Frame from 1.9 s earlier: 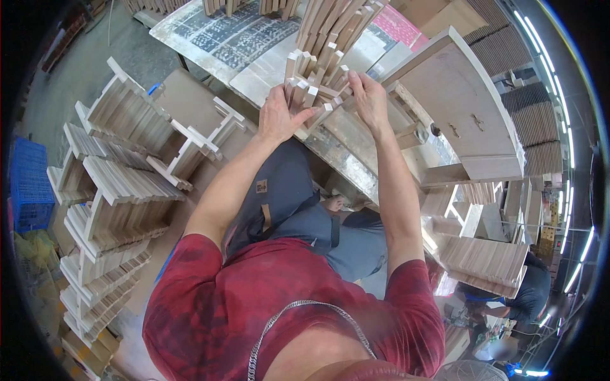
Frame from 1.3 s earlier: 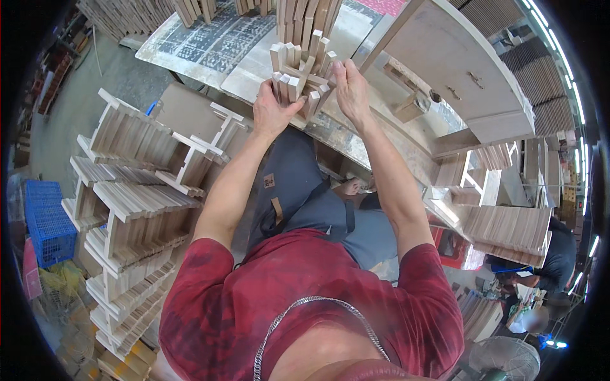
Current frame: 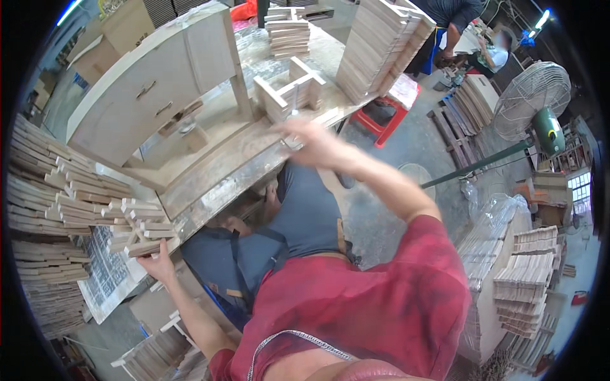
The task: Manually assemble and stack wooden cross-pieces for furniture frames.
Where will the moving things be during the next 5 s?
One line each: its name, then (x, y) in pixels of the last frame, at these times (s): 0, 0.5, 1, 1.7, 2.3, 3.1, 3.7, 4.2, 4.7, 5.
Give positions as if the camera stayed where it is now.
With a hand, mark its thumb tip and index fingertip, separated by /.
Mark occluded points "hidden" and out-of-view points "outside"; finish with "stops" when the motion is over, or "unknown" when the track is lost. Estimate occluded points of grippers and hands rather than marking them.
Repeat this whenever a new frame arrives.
H-shaped wooden piece: hidden (395, 4) (412, 17) (218, 205) (217, 219) (223, 224) (230, 226) (205, 200) (198, 141) (191, 124)
H-shaped wooden piece: hidden hidden hidden (199, 353) (197, 276) (223, 222) (230, 223) (204, 196) (194, 139) (187, 125)
left hand: (159, 240)/(138, 244) (157, 257)/(133, 268) (159, 332)/(150, 337) (195, 348)/(196, 350) (208, 297)/(198, 296) (222, 235)/(225, 237) (228, 236)/(223, 227) (201, 211)/(206, 205) (193, 159)/(188, 162) (185, 140)/(179, 142)
right hand: (283, 154)/(272, 134) (419, 16)/(411, 6) (400, 12)/(399, 3) (238, 220)/(241, 210) (234, 228)/(230, 222) (240, 232)/(233, 226) (221, 217)/(224, 220) (235, 209)/(227, 192) (215, 150)/(226, 145) (206, 129)/(217, 123)

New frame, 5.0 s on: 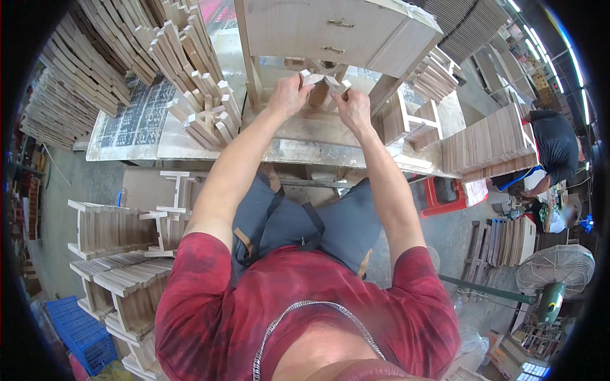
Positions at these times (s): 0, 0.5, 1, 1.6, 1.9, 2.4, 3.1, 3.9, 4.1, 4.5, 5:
bundle of nested wooden cross-pieces: (206, 112) (206, 112) (206, 112) (206, 112) (206, 112) (214, 119) (221, 119) (221, 114) (222, 112) (217, 112) (213, 108)
H-shaped wooden piece: (325, 78) (325, 76) (325, 86) (298, 119) (273, 121) (208, 78) (216, 92) (210, 105) (215, 104) (211, 111) (210, 107)
H-shaped wooden piece: (321, 76) (320, 75) (324, 87) (295, 117) (265, 119) (205, 78) (213, 93) (208, 105) (212, 103) (209, 110) (208, 105)
left hand: (311, 85)/(303, 82) (311, 84)/(302, 80) (315, 102)/(302, 102) (278, 125)/(279, 129) (233, 111)/(241, 122) (218, 141)/(188, 129) (218, 142)/(193, 129) (218, 143)/(192, 129) (219, 144)/(194, 130) (228, 141)/(190, 128) (227, 133)/(192, 126)
right hand: (332, 93)/(344, 96) (333, 90)/(345, 96) (329, 102)/(343, 88) (368, 108)/(375, 111) (321, 127)/(298, 109) (228, 63)/(225, 57) (235, 80)/(237, 74) (227, 85)/(236, 80) (235, 89)/(244, 86) (224, 75)/(236, 82) (227, 74)/(236, 81)

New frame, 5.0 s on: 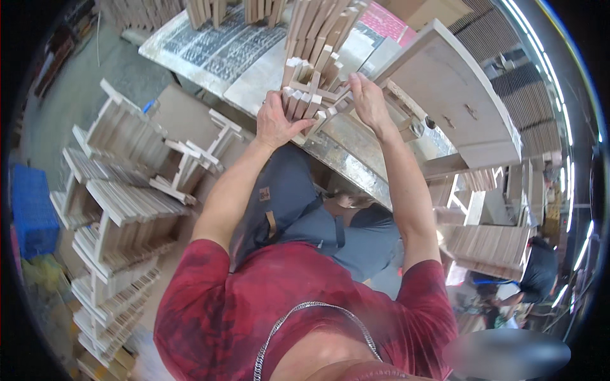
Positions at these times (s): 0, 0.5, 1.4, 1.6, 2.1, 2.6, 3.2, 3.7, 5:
bundle of nested wooden cross-pieces: (313, 90) (309, 90) (305, 91) (305, 93) (231, 64) outside outside outside outside
H-shaped wooden piece: (315, 90) (310, 90) (306, 90) (307, 95) (230, 64) hidden hidden hidden hidden
H-shaped wooden piece: (314, 87) (311, 88) (307, 89) (308, 93) (230, 61) hidden hidden hidden hidden
left hand: (313, 122)/(284, 94) (305, 119)/(281, 91) (301, 121)/(281, 94) (299, 122)/(275, 93) (232, 101)/(219, 79) outside outside outside outside
right hand: (352, 75)/(350, 84) (319, 121)/(348, 82) (308, 123)/(350, 94) (310, 123)/(350, 96) (324, 56)/(363, 38) (321, 35)/(352, 16) (328, 38)/(355, 19) (326, 38)/(354, 17) (324, 41)/(356, 19)

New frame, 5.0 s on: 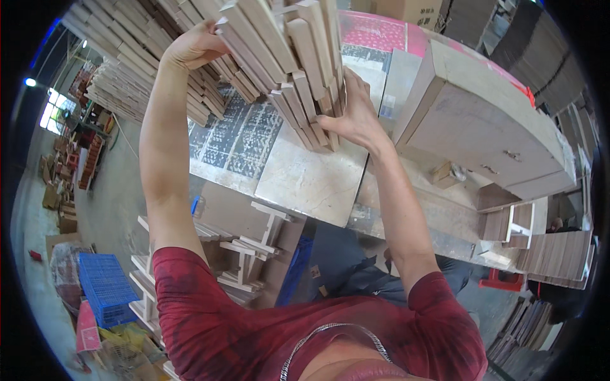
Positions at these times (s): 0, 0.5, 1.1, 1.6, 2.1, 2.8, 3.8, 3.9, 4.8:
bundle of nested wooden cross-pieces: (281, 38) (270, 12) (288, 31) stops
tall stack of H-shaped wooden pieces: (556, 259) (556, 259) (556, 259) (556, 259) (556, 259) (550, 262) (572, 253) (568, 250) (530, 212)
left hand: (225, 44)/(240, 20) (247, 36)/(251, 15) (220, 78)/(224, 75) (293, 211)/(300, 198) (535, 239)/(520, 236) (547, 236)/(541, 250) (566, 226)/(554, 244) (573, 222)/(560, 242) (541, 178)/(528, 199)
right hand: (322, 115)/(345, 66) (306, 38)/(326, 5) (311, 210)/(320, 177) (519, 301)/(522, 297) (551, 274)/(541, 261) (552, 263)/(547, 252) (569, 259)/(565, 245) (574, 253)/(571, 239) (561, 215)/(549, 201)

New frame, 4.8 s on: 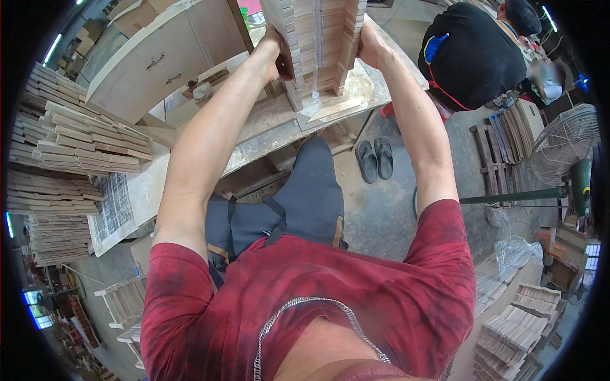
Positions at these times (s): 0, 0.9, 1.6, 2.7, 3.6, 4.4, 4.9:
tall stack of H-shaped wooden pieces: (317, 46) (313, 28) (315, 36) (312, 47) stops
H-shaped wooden piece: hidden hidden hidden outside (349, 123) (339, 136) (304, 130)
left hand: (275, 18)/(302, 41) (280, 16)/(308, 40) (272, 22)/(299, 43) (237, 168)/(243, 171) (341, 139)/(348, 149) (324, 148)/(338, 160) (295, 147)/(312, 153)
right hand: (352, 12)/(337, 19) (355, 19)/(340, 23) (355, 17)/(335, 32) (351, 9)/(349, 8) (417, 115)/(416, 104) (403, 101)/(397, 90) (370, 134)/(358, 107)

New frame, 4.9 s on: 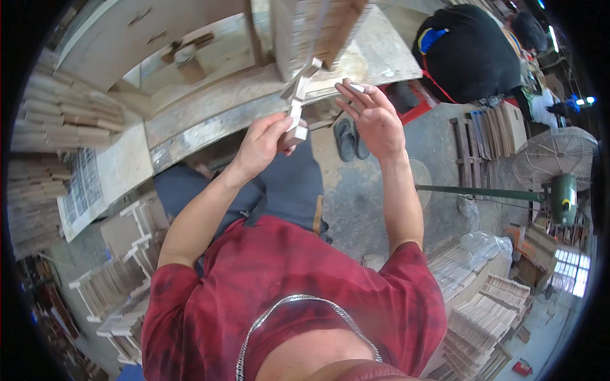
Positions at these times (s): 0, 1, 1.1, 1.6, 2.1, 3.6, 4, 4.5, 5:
H-shaped wooden piece: (298, 103) (197, 134) (196, 134) (194, 143) (173, 146) (188, 138) (182, 136) (187, 140) (185, 146)
left hand: (287, 121)/(304, 128) (192, 156)/(212, 150) (190, 155)/(211, 149) (184, 158)/(209, 154) (159, 163)/(188, 161) (182, 162)/(201, 161) (176, 159)/(198, 156) (181, 159)/(199, 157) (167, 167)/(196, 170)
right hand: (367, 115)/(358, 86) (224, 139)/(196, 135) (225, 136)/(196, 130) (223, 131)/(191, 133) (234, 116)/(195, 127) (220, 141)/(179, 139) (216, 139)/(177, 122) (213, 152)/(174, 143) (230, 130)/(222, 101)

